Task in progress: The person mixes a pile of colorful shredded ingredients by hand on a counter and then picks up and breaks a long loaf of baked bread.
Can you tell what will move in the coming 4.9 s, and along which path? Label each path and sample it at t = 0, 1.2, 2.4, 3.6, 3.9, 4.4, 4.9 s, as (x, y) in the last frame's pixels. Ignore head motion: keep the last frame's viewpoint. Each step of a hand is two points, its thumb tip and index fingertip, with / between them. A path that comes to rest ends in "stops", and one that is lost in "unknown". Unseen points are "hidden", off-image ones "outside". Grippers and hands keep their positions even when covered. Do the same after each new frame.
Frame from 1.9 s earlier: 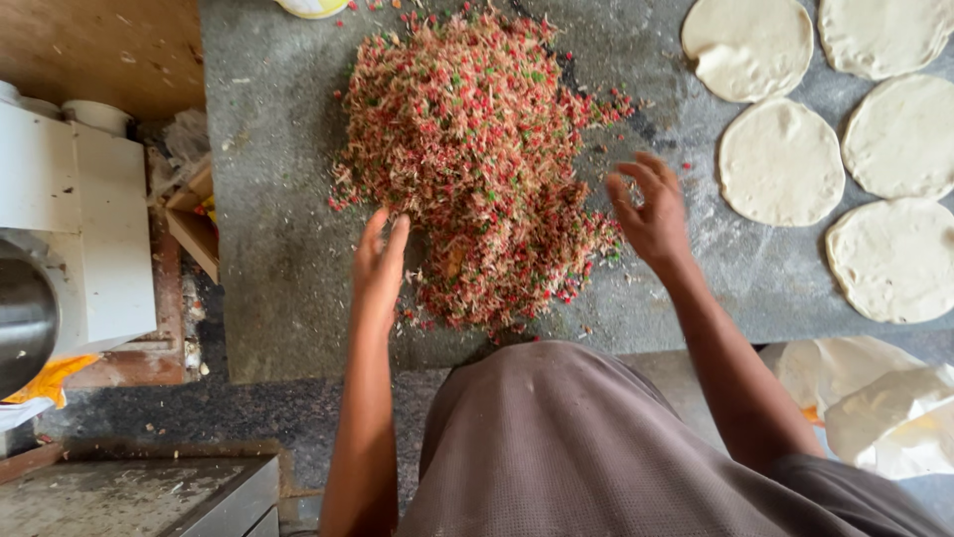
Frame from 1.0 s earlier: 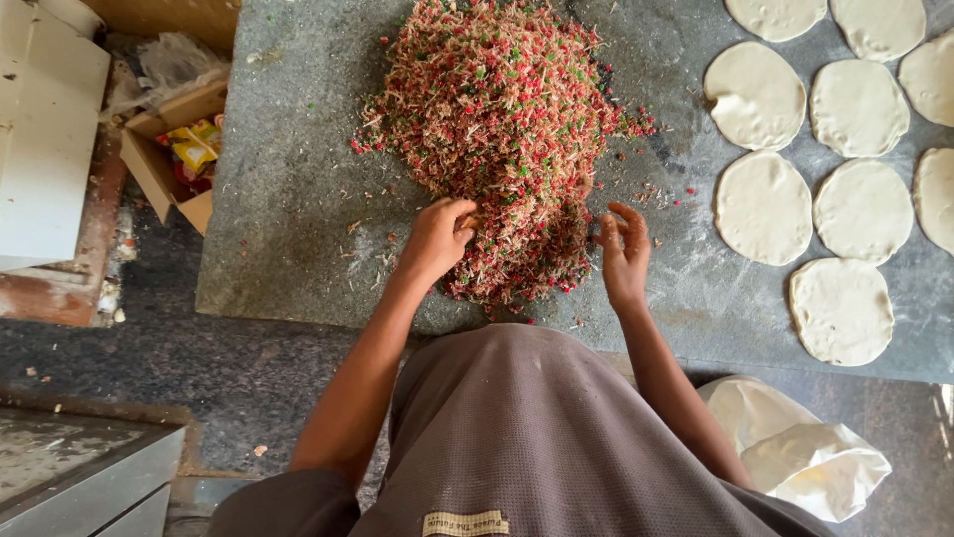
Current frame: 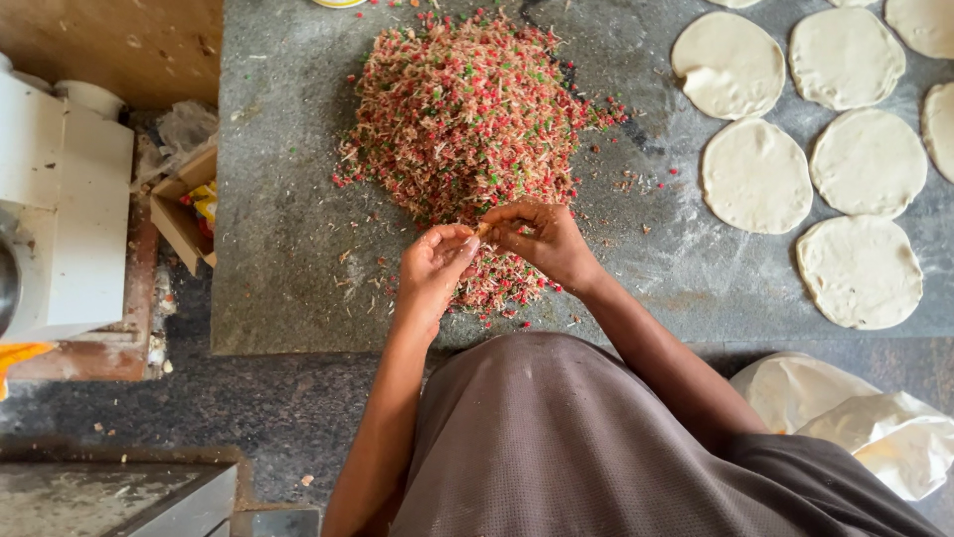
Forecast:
small flat orange-brown piece: (481, 230) (335, 163) hidden hidden hidden hidden hidden
left hand: (474, 242)/(471, 235) (308, 180)/(326, 175) (307, 281)/(314, 272) (277, 278)/(277, 271) (302, 196)/(306, 189) (338, 169)/(314, 157) (333, 158)/(310, 146)
right hand: (497, 235)/(487, 221) (597, 204)/(588, 199) (472, 155)/(456, 105) (471, 141)/(464, 121) (432, 73)/(434, 52) (410, 110)/(413, 79) (412, 115)/(416, 84)

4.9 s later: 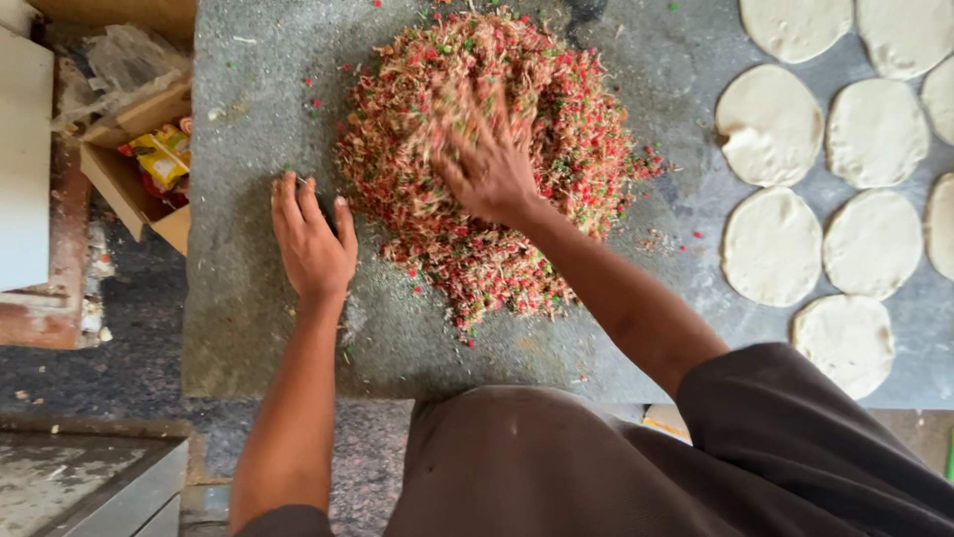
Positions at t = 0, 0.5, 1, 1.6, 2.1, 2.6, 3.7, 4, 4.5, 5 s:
left hand: (335, 195)/(306, 176) (338, 197)/(308, 179) (334, 199)/(306, 180) (340, 198)/(311, 179) (337, 201)/(310, 183) (335, 196)/(307, 180) (328, 204)/(308, 177) (329, 200)/(310, 173) (332, 196)/(311, 178) (326, 212)/(312, 176)
right hand: (435, 158)/(440, 114) (445, 129)/(475, 88) (470, 137)/(477, 104) (479, 131)/(488, 97) (503, 136)/(524, 97) (502, 155)/(511, 116) (501, 201)/(516, 144) (427, 169)/(457, 121) (437, 140)/(469, 114) (506, 166)/(518, 95)

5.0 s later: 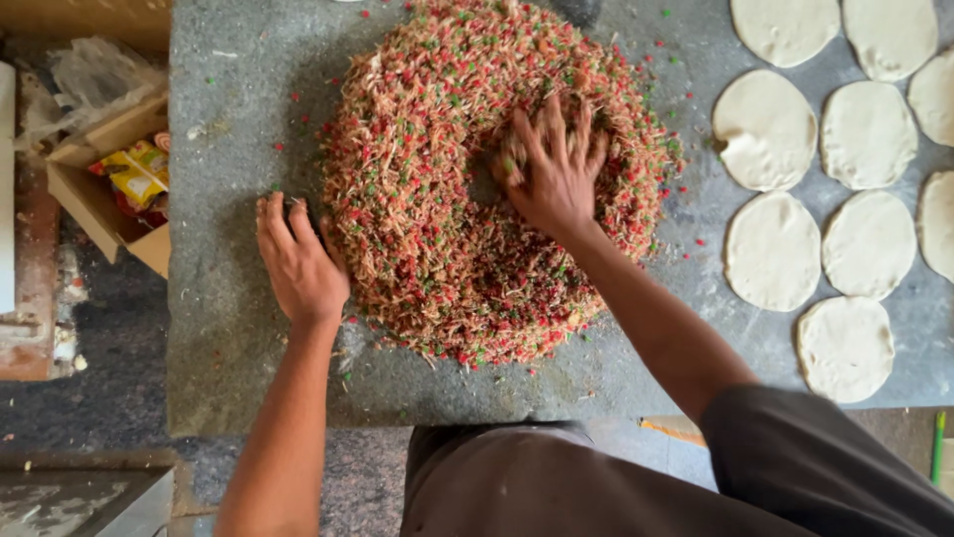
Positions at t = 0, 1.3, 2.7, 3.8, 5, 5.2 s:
pile of colorful shredded filling: (495, 179) (494, 195) (506, 229) (498, 179) (525, 208) (525, 206)
left hand: (314, 238)/(298, 201) (318, 225)/(295, 207) (322, 221)/(298, 203) (428, 115)/(362, 81) (451, 137)/(421, 116) (373, 213)/(338, 174)
right hand: (501, 183)/(510, 111) (500, 202)/(490, 192) (537, 197)/(533, 178) (615, 138)/(620, 102) (602, 132)/(569, 102) (669, 169)/(647, 149)

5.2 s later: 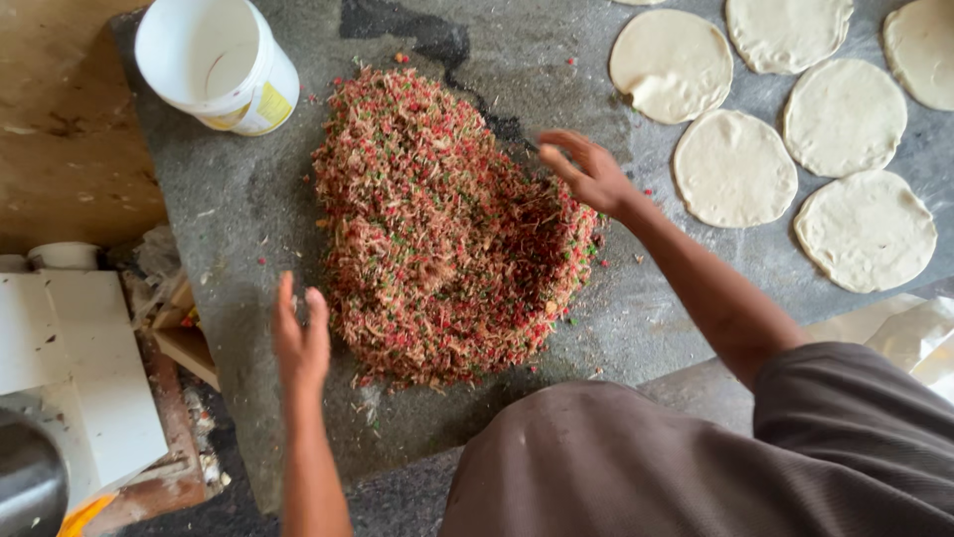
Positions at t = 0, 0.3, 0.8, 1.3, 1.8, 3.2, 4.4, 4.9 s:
pile of colorful shredded filling: (444, 236) (433, 232) (435, 231) (423, 216) (414, 206) (409, 212) (410, 196) (406, 230)
left hand: (317, 293)/(295, 271) (380, 288)/(343, 293) (391, 325)/(352, 304) (377, 245)/(398, 232) (338, 323)/(313, 315) (329, 338)/(309, 331) stops
right hand: (549, 154)/(540, 139) (526, 197)/(525, 182) (545, 257)/(546, 223) (496, 190)/(462, 192) (484, 375)/(454, 360) (385, 218)/(377, 172) (342, 254)/(351, 239) (421, 237)/(399, 236)

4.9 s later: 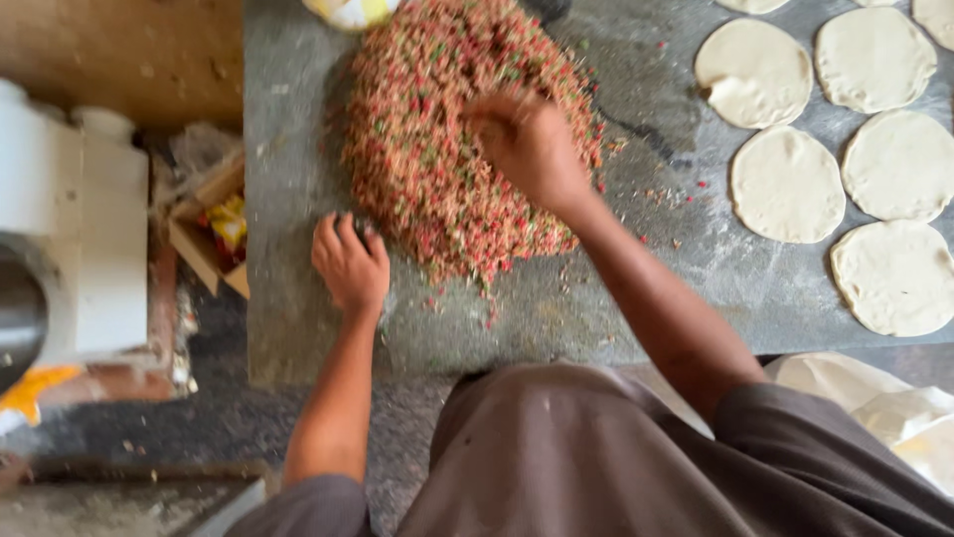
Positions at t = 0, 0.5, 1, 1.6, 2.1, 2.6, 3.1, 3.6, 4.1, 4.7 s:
pile of colorful shredded filling: (470, 137) (466, 156) (462, 158) (464, 131) (469, 136) (459, 147) stops
left hand: (367, 228)/(346, 216) (326, 254)/(284, 243) (456, 265)/(400, 249) (374, 235)/(345, 234) (381, 227)/(360, 231) (372, 231)/(348, 235) (367, 243)/(343, 245) (341, 255)/(330, 247) (319, 411)/(355, 348) outside
right hand: (496, 128)/(477, 120) (626, 204)/(618, 190) (566, 263)/(592, 214) (622, 149)/(663, 123) (588, 26)/(610, 11) (621, 131)/(616, 120) (617, 209)/(609, 213) (540, 210)/(518, 220) (505, 243)/(476, 271) outside

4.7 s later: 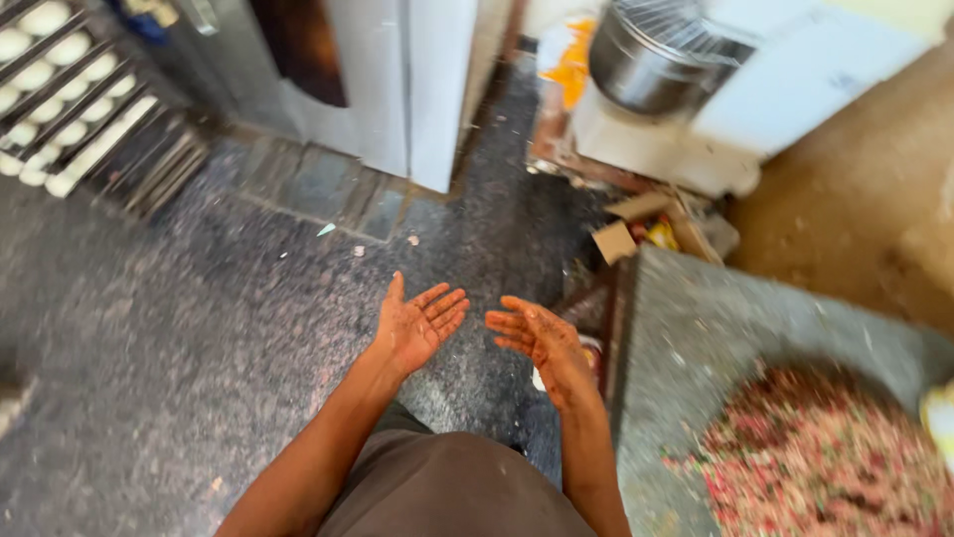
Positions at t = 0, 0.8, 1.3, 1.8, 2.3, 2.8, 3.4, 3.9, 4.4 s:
left hand: (394, 272)/(446, 283) outside/(28, 292) outside outside outside outside outside outside outside
right hand: (535, 307)/(508, 298) (82, 185)/(95, 202) outside outside outside outside outside outside outside

